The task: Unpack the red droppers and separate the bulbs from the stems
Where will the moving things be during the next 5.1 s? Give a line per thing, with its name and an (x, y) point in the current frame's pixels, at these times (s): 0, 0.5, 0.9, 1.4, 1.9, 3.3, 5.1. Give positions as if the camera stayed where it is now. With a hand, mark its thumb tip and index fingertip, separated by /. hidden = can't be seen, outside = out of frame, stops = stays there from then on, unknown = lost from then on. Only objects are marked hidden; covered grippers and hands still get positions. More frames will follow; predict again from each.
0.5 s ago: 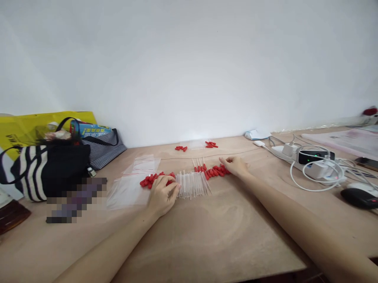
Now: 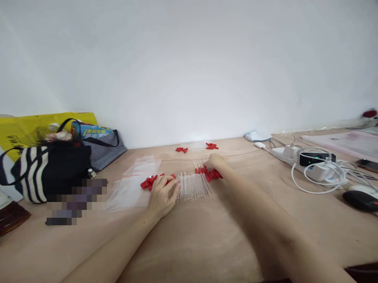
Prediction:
red dropper bulb: (205, 169) (212, 158) (217, 187) (205, 197) (203, 202) (227, 160) hidden
clear glass dropper stem: (203, 162) (209, 148) (201, 184) (196, 198) (196, 202) (189, 175) hidden
left hand: (179, 185)/(181, 182) (179, 186)/(181, 180) (186, 191)/(184, 174) (195, 199)/(195, 198) (193, 200)/(193, 202) (187, 181)/(191, 180) (193, 203)/(185, 176)
right hand: (208, 166)/(209, 165) (209, 153)/(212, 159) (216, 190)/(216, 192) (203, 202)/(203, 196) (207, 204)/(206, 206) (227, 159)/(227, 160) unknown

